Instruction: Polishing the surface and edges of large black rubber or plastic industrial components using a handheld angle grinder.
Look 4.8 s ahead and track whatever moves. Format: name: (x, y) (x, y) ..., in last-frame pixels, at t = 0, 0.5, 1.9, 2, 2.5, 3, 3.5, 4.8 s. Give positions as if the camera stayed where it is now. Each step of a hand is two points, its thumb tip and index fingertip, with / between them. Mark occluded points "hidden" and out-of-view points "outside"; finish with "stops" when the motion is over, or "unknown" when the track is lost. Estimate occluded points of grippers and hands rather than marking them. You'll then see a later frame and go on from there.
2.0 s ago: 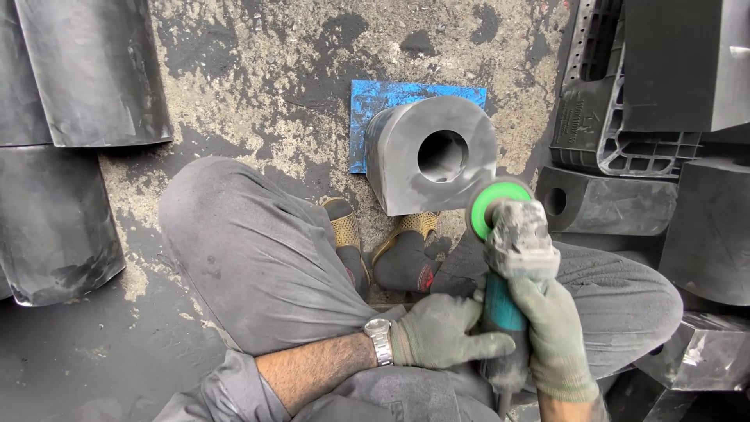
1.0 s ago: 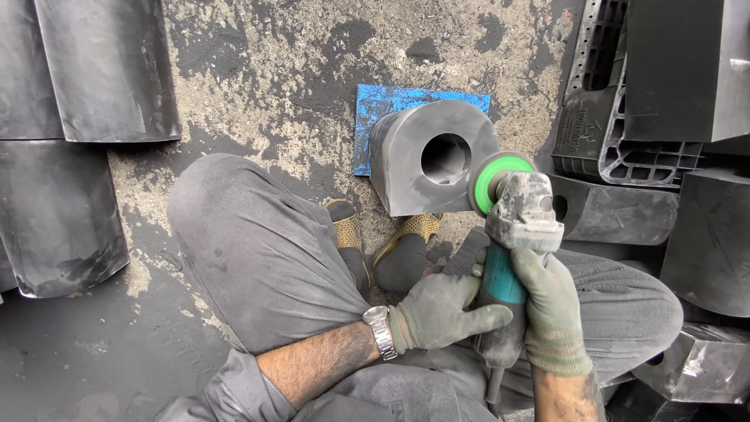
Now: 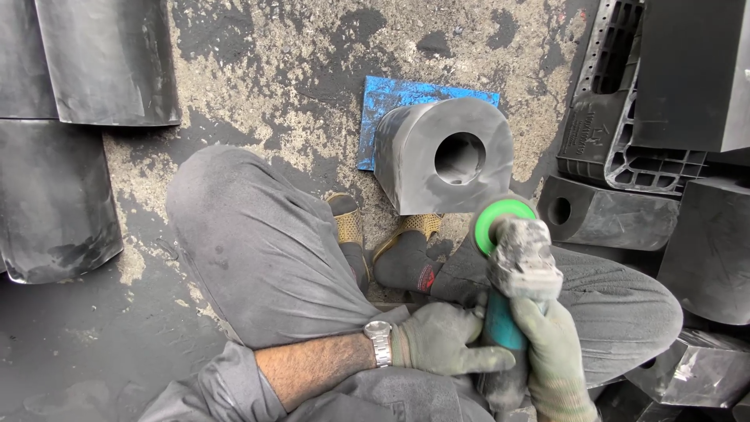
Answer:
teal angle grinder with green disc: (513, 300) (502, 283) (491, 285) (497, 282) (576, 276) (574, 279) (583, 276) (497, 262)
black D-shaped rubber block with hole: (445, 155) (445, 155) (445, 155) (445, 155) (460, 150) (452, 140) (457, 132) (457, 132)
left hand: (503, 366)/(475, 339) (499, 350)/(472, 326) (492, 349)/(466, 335) (497, 343)/(463, 330) (495, 243)/(497, 175) (445, 124)/(437, 70) (501, 279)/(509, 244) (462, 311)/(450, 309)
right hand: (519, 299)/(500, 292) (507, 283)/(493, 273) (490, 288)/(480, 270) (499, 283)/(486, 271) (603, 281)/(566, 256) (604, 288)/(562, 259) (606, 289)/(568, 257) (497, 271)/(476, 248)

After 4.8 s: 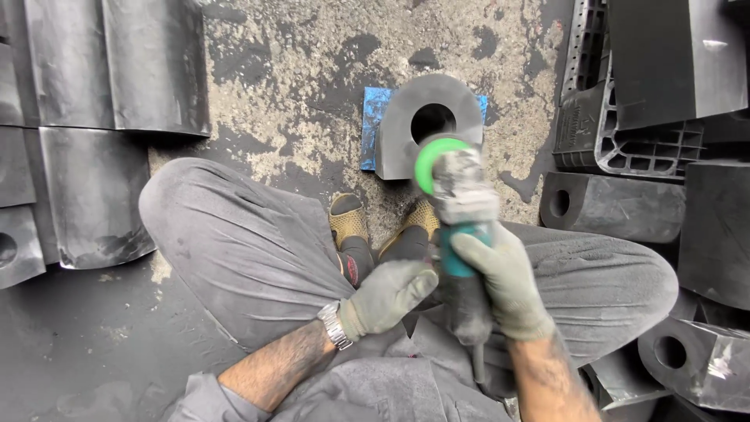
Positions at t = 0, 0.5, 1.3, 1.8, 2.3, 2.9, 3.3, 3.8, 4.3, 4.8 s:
teal angle grinder with green disc: (464, 232) (587, 250) (572, 240) (515, 250) (414, 224) (377, 220) (384, 217) (401, 211) (366, 217) (426, 204)
black D-shaped rubber block with hole: (430, 124) (434, 123) (321, 133) (400, 115) (421, 108) stops
left hand: (436, 282)/(433, 289) (486, 165)/(438, 140) (265, 96)/(266, 109) (341, 104)/(338, 120) (369, 135)/(359, 83) (360, 139)/(363, 90) (362, 137)/(362, 84) stops
right hand: (460, 236)/(448, 223) (607, 258)/(576, 229) (586, 247)/(556, 223) (512, 254)/(496, 235) (400, 232)/(404, 225) (361, 229)/(369, 216) (370, 225)/(377, 213) (385, 217)/(394, 208) (350, 226)/(361, 216) (411, 206)/(417, 199)

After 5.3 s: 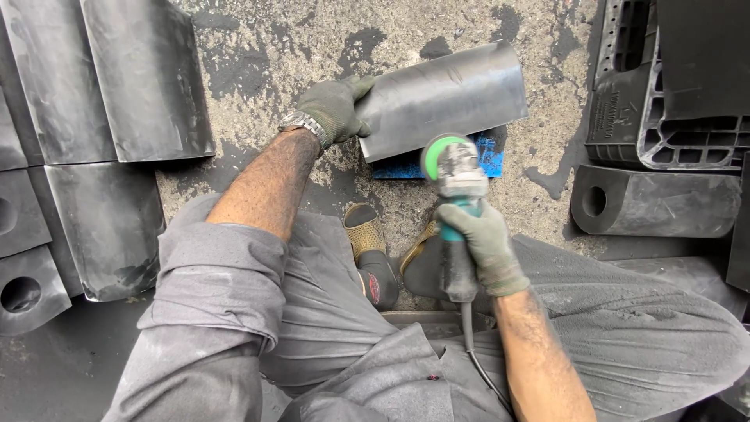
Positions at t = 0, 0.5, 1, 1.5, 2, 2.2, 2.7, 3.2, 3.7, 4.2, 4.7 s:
teal angle grinder with green disc: (459, 209) (456, 208) (501, 190) (568, 190) (654, 246) (647, 239) (627, 229) (601, 228) (608, 227) stops
black D-shaped rubber block with hole: (441, 101) (440, 100) (436, 100) (438, 100) (426, 98) (425, 95) (399, 94) (311, 118) (329, 120) (412, 126) (387, 127)
left hand: (374, 140)/(369, 82) (368, 139)/(368, 82) (366, 138)/(367, 81) (367, 121)/(364, 100) (521, 104)/(531, 79) (513, 106)/(513, 92) (396, 138)/(405, 97) (352, 167)/(303, 134) (363, 142)/(314, 135) (392, 167)/(355, 145) (342, 176)/(325, 115)
right hand: (442, 211)/(448, 206) (440, 210)/(447, 202) (491, 184)/(493, 181) (576, 177)/(562, 173) (675, 263)/(647, 224) (660, 245)/(637, 216) (637, 232)/(615, 214) (609, 226)/(589, 210) (617, 223)/(593, 207) (609, 231)/(591, 216) (610, 226)/(592, 212)

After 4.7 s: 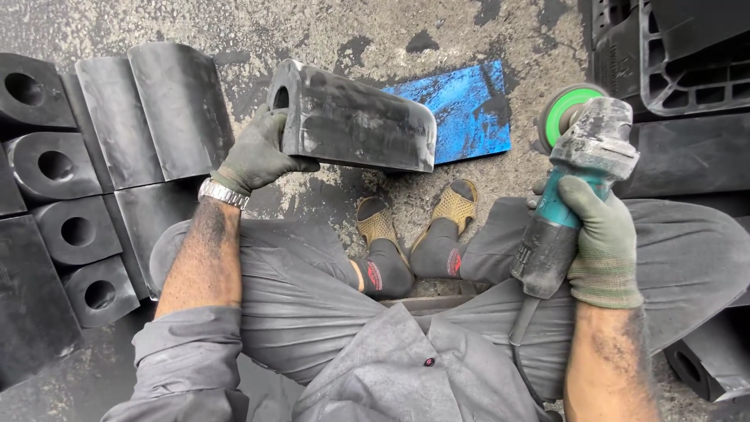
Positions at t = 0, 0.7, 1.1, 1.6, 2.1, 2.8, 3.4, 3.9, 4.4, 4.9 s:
teal angle grinder with green disc: (572, 188) (568, 188) (581, 195) (608, 186) (607, 193) (611, 205) (490, 276) (512, 276) (511, 279) (499, 265)
black D-shaped rubber block with hole: (352, 120) (345, 125) (397, 100) (448, 112) (448, 127) stops
left hand: (317, 169)/(297, 117) (306, 169)/(287, 131) (397, 141)/(367, 100) (462, 178)/(460, 122) (494, 73)/(492, 26) (495, 274)/(493, 244) (469, 329)/(471, 333) (484, 321)/(481, 330) (485, 321)/(483, 329) (477, 312)/(479, 323)
right hand: (569, 182)/(559, 172) (563, 185)/(554, 175) (583, 194)/(575, 183) (623, 190)/(599, 172) (617, 190)/(595, 179) (628, 203)/(600, 188) (479, 287)/(477, 269) (500, 279)/(497, 263) (501, 283)/(496, 269) (487, 273)/(487, 257)

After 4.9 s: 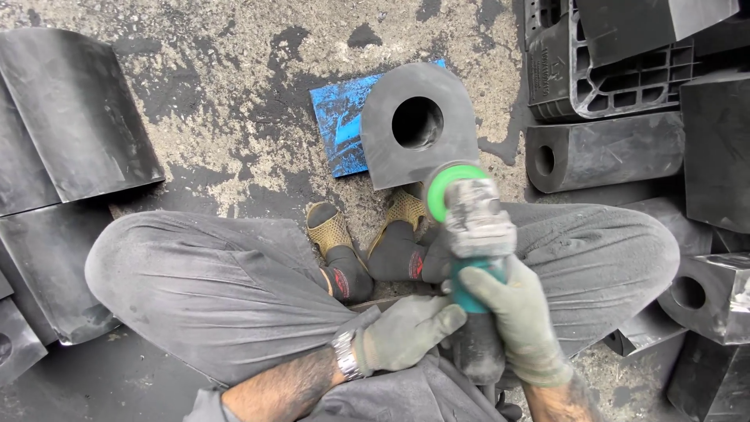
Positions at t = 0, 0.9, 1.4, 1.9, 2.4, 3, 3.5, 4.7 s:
teal angle grinder with green disc: (476, 263) (437, 268) (451, 253) (487, 243) (494, 221) (477, 231) (489, 219) (466, 274)
left hand: (461, 313)/(461, 320) (431, 324)/(440, 324) (430, 304)/(436, 318) (463, 296)/(458, 305) (470, 271)/(464, 294) (454, 275)/(459, 298) (464, 266)/(460, 291) (451, 324)/(446, 335)
right hand: (467, 272)/(463, 255) (426, 285)/(428, 260) (441, 263)/(442, 249) (480, 248)/(472, 231) (489, 223)/(481, 210) (469, 233)/(460, 223) (482, 221)/(471, 213) (456, 285)/(451, 268)

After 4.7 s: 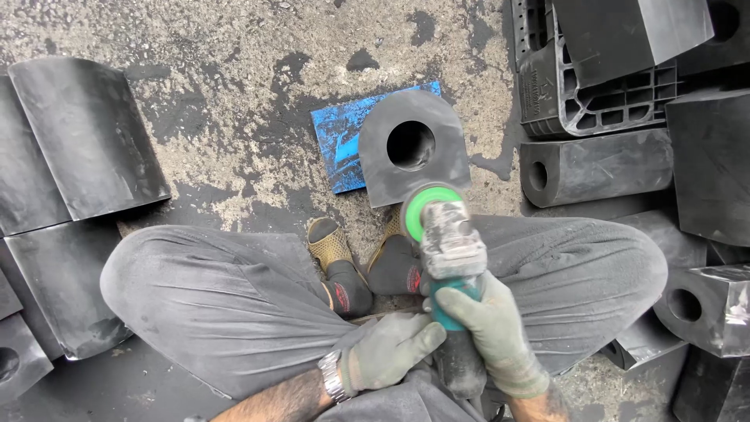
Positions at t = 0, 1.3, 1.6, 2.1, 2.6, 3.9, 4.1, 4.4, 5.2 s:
teal angle grinder with green disc: (452, 281) (424, 289) (454, 279) (478, 254) (468, 255) (554, 271) (550, 265) (493, 292) (432, 292)
black D-shaped rubber block with hole: (412, 147) (412, 147) (412, 147) (412, 147) (412, 147) (412, 147) (396, 134) (397, 143) (388, 158)
left hand: (439, 331)/(436, 342) (415, 339)/(422, 335) (439, 336)/(437, 335) (451, 323)/(464, 303) (445, 323)/(458, 301) (429, 218)/(411, 200) (400, 136)/(329, 100) (384, 138)/(363, 84) (379, 111)/(368, 128)
right hand: (444, 293)/(438, 276) (413, 303)/(411, 284) (445, 288)/(439, 276) (474, 255)/(462, 250) (461, 259)/(454, 243) (563, 279)/(542, 246) (569, 276)/(537, 246) (492, 294)/(477, 281) (424, 297)/(417, 287)

